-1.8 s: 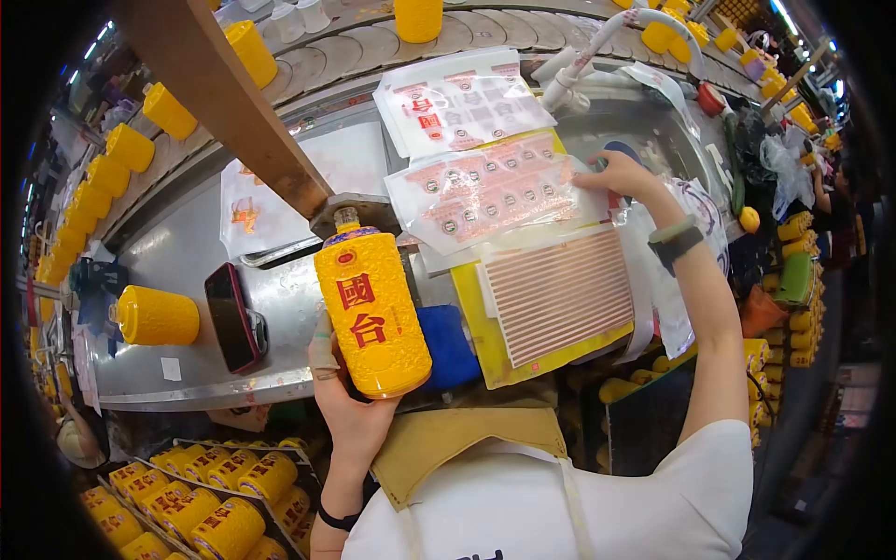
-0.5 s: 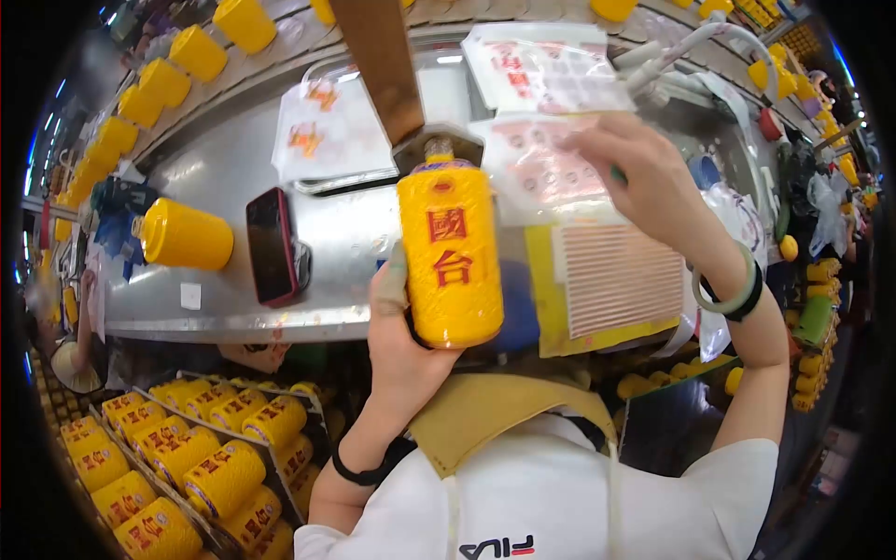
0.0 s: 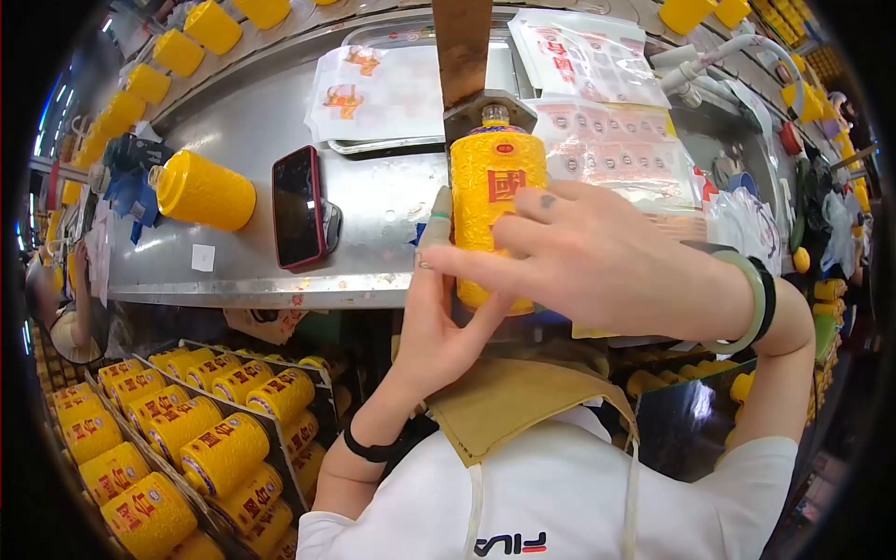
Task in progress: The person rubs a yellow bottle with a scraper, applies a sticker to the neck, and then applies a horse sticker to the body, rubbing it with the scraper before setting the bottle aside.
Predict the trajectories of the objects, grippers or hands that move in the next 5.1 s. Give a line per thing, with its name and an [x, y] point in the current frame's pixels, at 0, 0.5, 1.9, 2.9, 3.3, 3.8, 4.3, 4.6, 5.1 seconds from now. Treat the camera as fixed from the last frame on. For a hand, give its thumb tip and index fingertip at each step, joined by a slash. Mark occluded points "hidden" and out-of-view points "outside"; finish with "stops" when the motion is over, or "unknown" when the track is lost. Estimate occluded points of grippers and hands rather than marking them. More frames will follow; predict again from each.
green scraper: [633, 208] [589, 265] [579, 262] [582, 259] [578, 262] [579, 262] [566, 278] [574, 216] [562, 248]
small round emblem sticker: [428, 259] [511, 264] stops
left hand: [514, 308]/[480, 232] [490, 285]/[453, 204] [517, 300]/[459, 213] [527, 324]/[460, 214] [513, 303]/[455, 213] unknown
right hand: [530, 284]/[453, 255] [535, 273]/[559, 255] [519, 261]/[549, 256] [534, 251]/[549, 253] [517, 268]/[546, 253] [517, 267]/[548, 251] [555, 254]/[559, 238] [583, 225]/[573, 180] [565, 245]/[563, 212]

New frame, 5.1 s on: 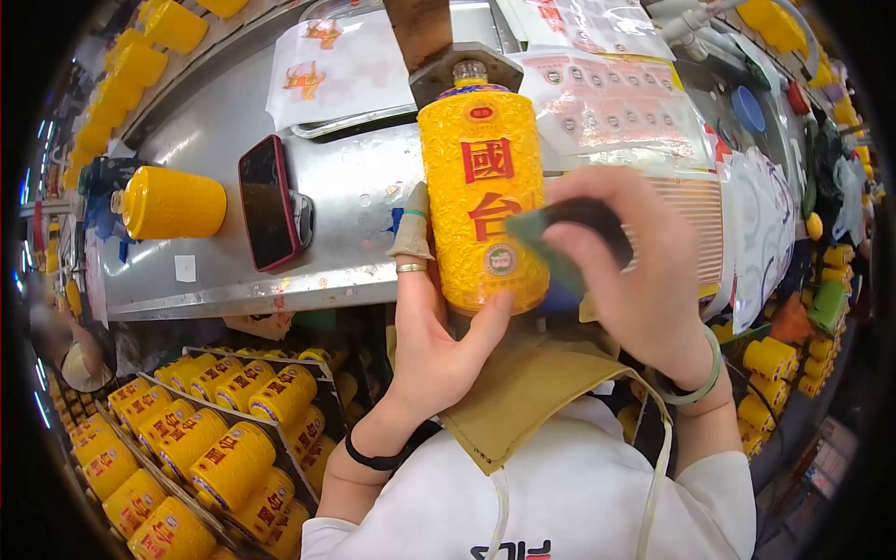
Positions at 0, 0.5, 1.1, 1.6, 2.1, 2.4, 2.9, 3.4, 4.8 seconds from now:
green scraper: [563, 235] [582, 284] [562, 318] [526, 343] [600, 243] [527, 228] [519, 248] [526, 266] [574, 305]
small round emblem sticker: [500, 259] [495, 261] [505, 258] [529, 253] [505, 258] [508, 258] [508, 256] [508, 254] [479, 263]
left hand: [512, 293]/[436, 191] [527, 283]/[450, 190] [507, 289]/[416, 193] [498, 290]/[422, 201] [490, 308]/[499, 293] [468, 302]/[455, 279] [477, 296]/[427, 230] [478, 297]/[425, 227] [484, 291]/[414, 218]
right hand: [566, 230]/[562, 190] [586, 260]/[592, 236] [563, 298]/[568, 277] [526, 317]/[525, 302] [614, 252]/[612, 186] [561, 233]/[537, 200] [535, 257]/[514, 226] [540, 334]/[515, 319] [589, 287]/[589, 269]

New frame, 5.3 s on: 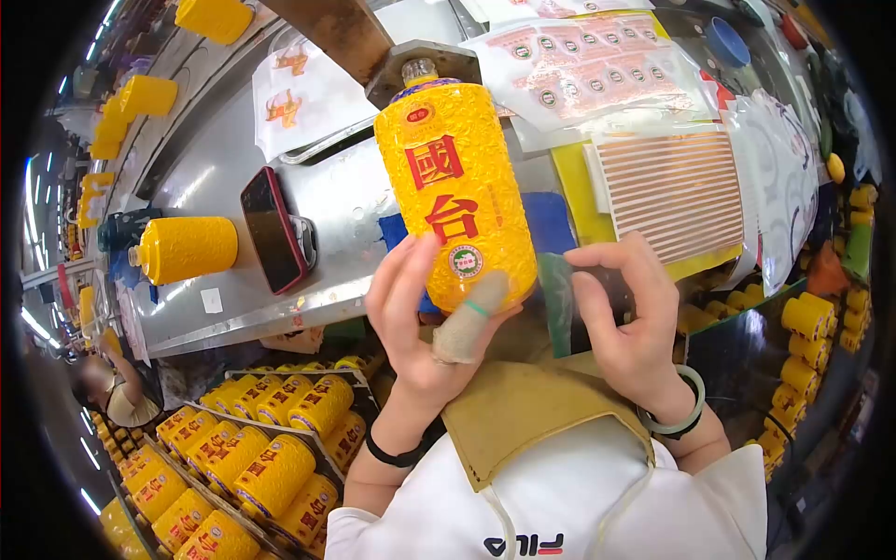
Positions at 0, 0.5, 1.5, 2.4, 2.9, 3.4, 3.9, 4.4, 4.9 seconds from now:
green scraper: [567, 301] [561, 315] [536, 296] [554, 320] [551, 323] [534, 327] [506, 228] [577, 184] [501, 261]
small round emblem sticker: [465, 262] [465, 261] [467, 259] [524, 238] [524, 238] [523, 240] [505, 247] [474, 253] [477, 255]
left hand: [500, 294]/[472, 261] [484, 295]/[461, 262] [480, 282]/[396, 219] [488, 294]/[392, 221] [491, 295]/[389, 222] [486, 291]/[393, 220] [473, 293]/[400, 226] [506, 301]/[494, 249] [475, 284]/[436, 248]
right hand: [582, 281]/[579, 263] [562, 304]/[567, 270] [562, 342]/[539, 324] [558, 307]/[569, 283] [554, 306]/[563, 288] [535, 312]/[545, 292] [510, 233]/[486, 200] [574, 191]/[574, 150] [525, 253]/[486, 230]

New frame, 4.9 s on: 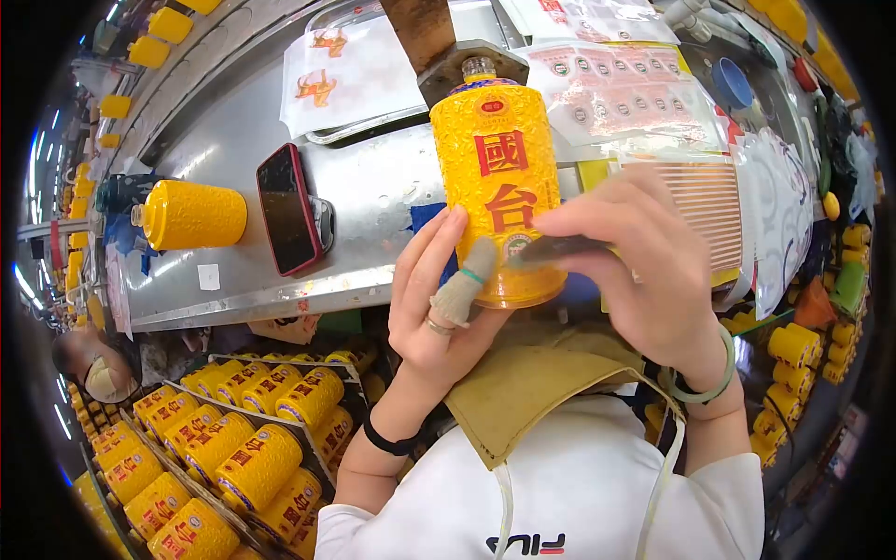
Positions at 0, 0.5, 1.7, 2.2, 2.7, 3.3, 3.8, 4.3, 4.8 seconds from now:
green scraper: [557, 251] [536, 306] [579, 308] [606, 130] [593, 175] [571, 186] [436, 66] [509, 26] [508, 197]
left hand: [507, 279]/[484, 237] [499, 290]/[452, 239] [511, 300]/[464, 254] [525, 295]/[463, 235] [554, 280]/[547, 215] [536, 282]/[436, 191] [546, 288]/[424, 188] [547, 295]/[420, 185] [536, 300]/[424, 184]
right hand: [575, 248]/[554, 218] [560, 357]/[530, 347] [590, 294]/[595, 268] [609, 141]/[599, 115] [603, 182]/[602, 154] [608, 204]/[603, 188] [509, 94]/[472, 44] [531, 53]/[521, 1] [548, 233]/[512, 237]

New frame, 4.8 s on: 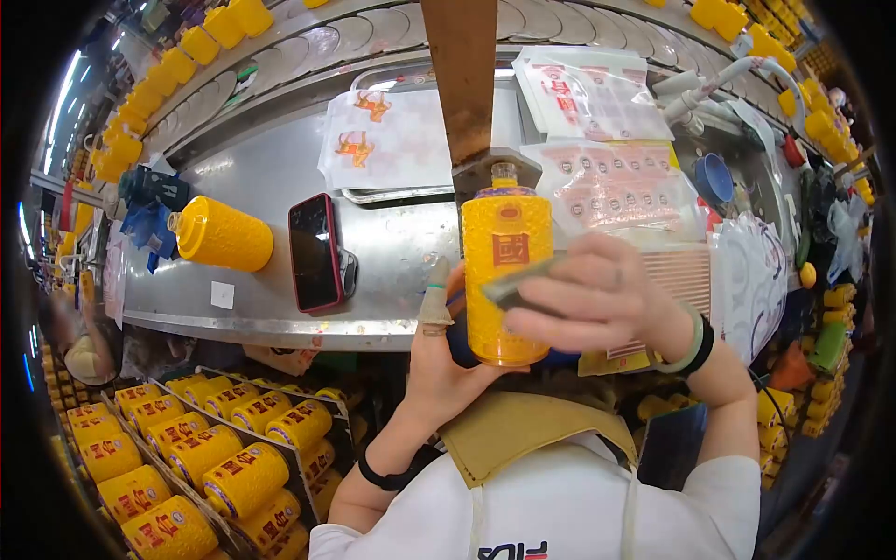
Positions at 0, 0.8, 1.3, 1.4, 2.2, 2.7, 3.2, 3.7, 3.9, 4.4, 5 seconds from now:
yellow bottle with red characters and horse: [507, 273] [514, 271] [517, 275] [525, 282] [717, 424] [641, 432] [621, 434] [618, 432] [624, 435] [633, 446] [629, 448]
green scraper: [518, 284] [583, 215] [654, 294] [704, 305] [769, 345] [692, 342] [683, 346] [682, 345] [687, 351] [692, 361] [675, 360]
left hand: [526, 360]/[452, 261] [481, 311]/[456, 244] [518, 268]/[492, 240] [506, 259]/[506, 246] [679, 365]/[667, 338] [646, 394]/[645, 391] [583, 372]/[641, 403] [576, 369]/[641, 401] [588, 378]/[650, 398] [637, 401]/[632, 356] [620, 515]/[652, 432]
right hand: [542, 311]/[519, 313] [589, 233]/[579, 203] [645, 296]/[662, 248] [670, 296]/[682, 260] [773, 349]/[737, 324] [682, 344]/[656, 342] [671, 350]/[654, 365] [668, 344]/[652, 364] [672, 353]/[648, 357] [672, 363]/[652, 353] [662, 368]/[638, 360]

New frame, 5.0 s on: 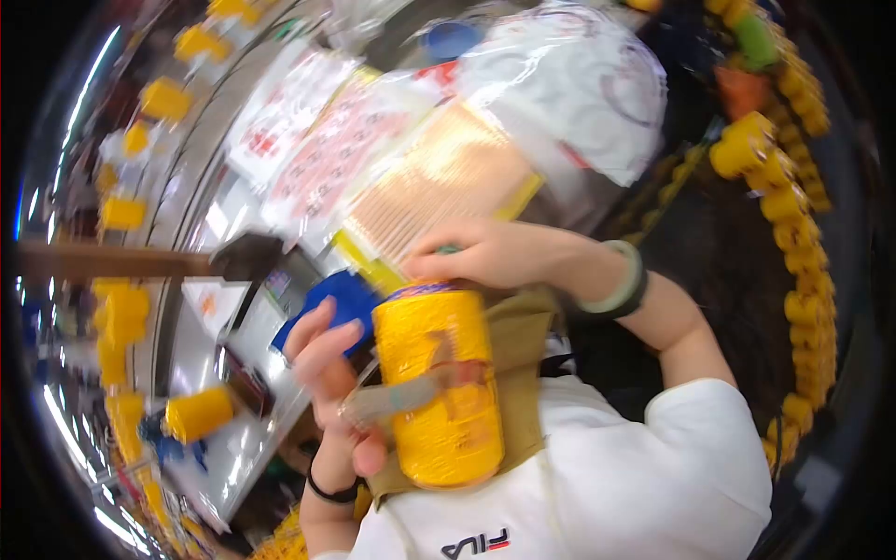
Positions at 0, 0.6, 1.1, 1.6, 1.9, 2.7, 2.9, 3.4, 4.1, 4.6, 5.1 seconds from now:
yellow bottle with red characters and horse: [438, 382] [740, 200] [758, 192] [758, 188] [743, 148] [714, 148] [714, 148] [714, 148] hidden hidden hidden
plain yellow bottle: [197, 413] [197, 413] [197, 413] [197, 413] [197, 413] [184, 415] [216, 381] [286, 317] [284, 315] [278, 312] [277, 313]
green scraper: [447, 249] [784, 210] hidden hidden hidden [387, 168] [262, 295] hidden hidden hidden [297, 118]
left hand: [368, 479]/[395, 366] [170, 362]/[208, 270] [177, 377]/[201, 303] [191, 439]/[201, 350] [200, 433]/[213, 360] [168, 422]/[163, 420] [176, 396]/[181, 357] [223, 297]/[252, 279] [293, 314]/[234, 308] [289, 310]/[227, 302] [281, 312]/[217, 307]
right hand: [409, 279]/[407, 285] [778, 202]/[778, 198] [779, 190]/[779, 192] [776, 170]/[790, 173] [771, 119]/[771, 118] [358, 158]/[344, 156] [246, 307]/[228, 296] [251, 301]/[257, 256] [464, 6]/outside [454, 5]/outside [294, 133]/[279, 124]

